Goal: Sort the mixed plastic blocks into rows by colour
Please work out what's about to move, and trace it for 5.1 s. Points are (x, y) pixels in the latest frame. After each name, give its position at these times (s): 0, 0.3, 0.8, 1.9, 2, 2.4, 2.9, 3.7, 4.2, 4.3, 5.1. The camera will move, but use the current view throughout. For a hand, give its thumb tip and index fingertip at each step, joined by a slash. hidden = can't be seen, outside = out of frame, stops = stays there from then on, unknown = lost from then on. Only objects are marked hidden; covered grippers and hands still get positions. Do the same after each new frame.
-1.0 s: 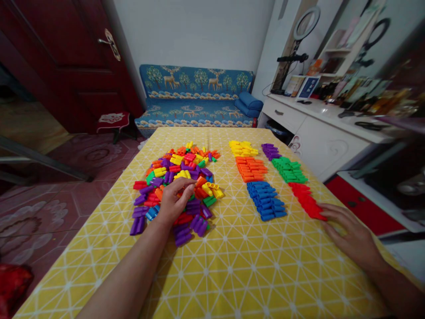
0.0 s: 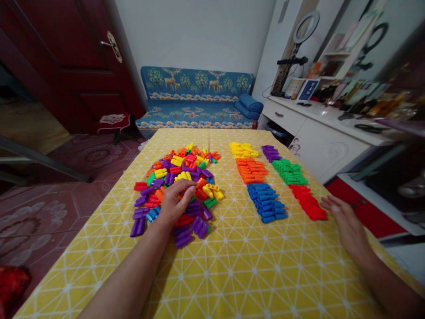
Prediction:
yellow plastic block: (209, 190) (209, 190) (209, 190) (201, 190) (201, 190) (210, 184) (208, 192) (206, 197) (206, 196) (208, 196) (251, 139)
yellow plastic block: hidden hidden hidden hidden hidden (191, 184) (195, 189) (195, 196) (193, 196) (195, 196) (189, 181)
left hand: (194, 188)/(198, 186) (194, 187)/(198, 186) (193, 186)/(197, 186) (204, 197)/(201, 184) (203, 196)/(198, 185) (194, 188)/(192, 180) (190, 190)/(200, 183) (205, 200)/(208, 187) (203, 198)/(204, 191) (202, 197)/(205, 192) (195, 188)/(200, 181)

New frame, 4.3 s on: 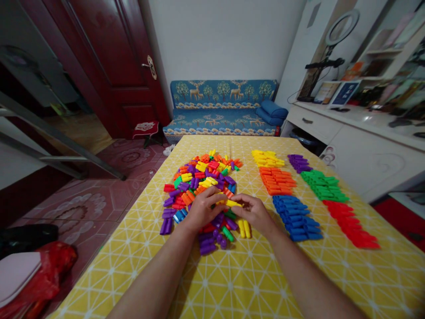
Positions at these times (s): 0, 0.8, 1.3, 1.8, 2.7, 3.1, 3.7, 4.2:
yellow plastic block: (233, 204) (277, 148) (265, 152) hidden hidden hidden hidden hidden
yellow plastic block: (219, 203) (215, 187) (214, 187) (216, 187) (230, 180) (271, 155) (271, 152) (268, 152)
left hand: (227, 204)/(229, 199) (220, 194)/(225, 188) (220, 193)/(225, 188) (214, 192)/(219, 179) (218, 193)/(223, 185) (214, 189)/(221, 186) stops
right hand: (232, 207)/(230, 201) (272, 152)/(275, 146) (263, 156)/(260, 150) (248, 159)/(245, 155) (234, 185)/(230, 175) (272, 158)/(270, 152) (274, 152)/(271, 148) (274, 152)/(266, 150)

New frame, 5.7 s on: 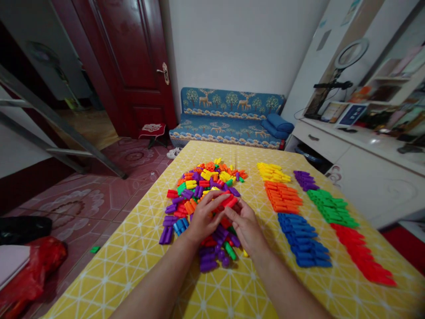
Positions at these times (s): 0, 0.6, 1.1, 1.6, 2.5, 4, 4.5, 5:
red plastic block: (230, 203) (230, 207) (336, 238) (393, 303) stops
orange plastic block: hidden hidden hidden hidden (218, 207) (222, 207) (227, 205) (281, 187)
left hand: (226, 210)/(231, 196) (220, 211)/(228, 195) (224, 209)/(225, 194) (224, 207)/(224, 194) (212, 199)/(216, 190) (224, 207)/(229, 205) (226, 207)/(221, 213) (219, 202)/(225, 209)
right hand: (226, 206)/(228, 197) (226, 214)/(228, 200) (330, 249)/(334, 230) outside/(393, 299) (251, 222)/(246, 213) (220, 218)/(224, 198) (225, 211)/(226, 197) (276, 192)/(276, 181)

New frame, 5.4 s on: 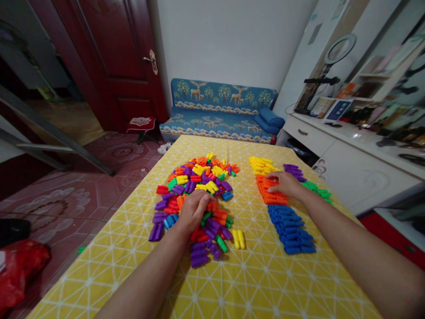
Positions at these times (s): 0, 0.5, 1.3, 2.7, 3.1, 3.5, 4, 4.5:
yellow plastic block: (211, 187) (211, 187) (220, 188) (272, 165) (281, 160) (270, 159) stops
left hand: (208, 195)/(215, 203) (205, 192)/(211, 194) (212, 196)/(214, 184) (206, 193)/(211, 187) stops
right hand: (269, 189)/(265, 178) (255, 188)/(253, 180) (217, 189)/(217, 185) (265, 168)/(268, 159) (280, 163)/(283, 159) (269, 162)/(270, 157) (270, 161)/(269, 159) (282, 153)/(281, 157)

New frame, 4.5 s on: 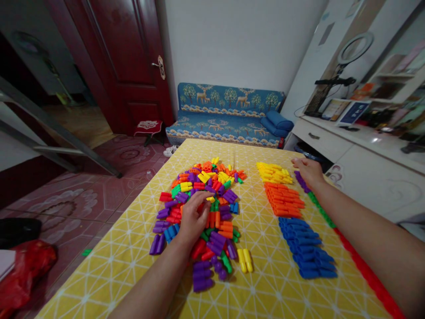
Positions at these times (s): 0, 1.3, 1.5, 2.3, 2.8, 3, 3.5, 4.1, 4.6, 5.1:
orange plastic block: (242, 175) (242, 175) (242, 175) (233, 189) (220, 199) hidden hidden hidden hidden hidden
left hand: (208, 203)/(215, 195) (239, 182)/(240, 178) (241, 185)/(246, 177) (231, 193)/(239, 193) (227, 207)/(227, 203) (223, 206)/(228, 202) (226, 210)/(232, 199) (218, 208)/(229, 199) (230, 218)/(232, 200) (229, 218)/(233, 198)
right hand: (293, 159)/(291, 164) (250, 197)/(241, 199) (258, 197)/(248, 197) (255, 197)/(245, 197) (241, 202)/(237, 200) (230, 217)/(226, 202) (232, 207)/(228, 203) (225, 221)/(224, 203) (234, 205)/(232, 199) (232, 209)/(231, 198)

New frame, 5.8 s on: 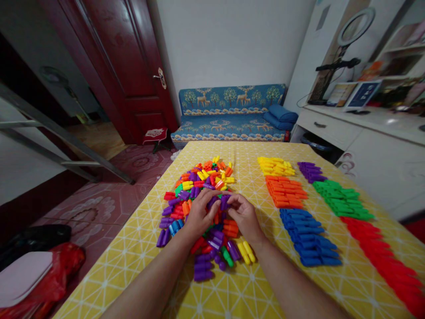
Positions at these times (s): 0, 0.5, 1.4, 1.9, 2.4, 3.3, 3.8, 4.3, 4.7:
purple plastic block: (224, 202) (224, 200) (223, 200) (278, 171) (310, 155) (302, 164) stops
right hand: (228, 209)/(230, 204) (227, 203)/(225, 192) (222, 208)/(225, 193) unknown

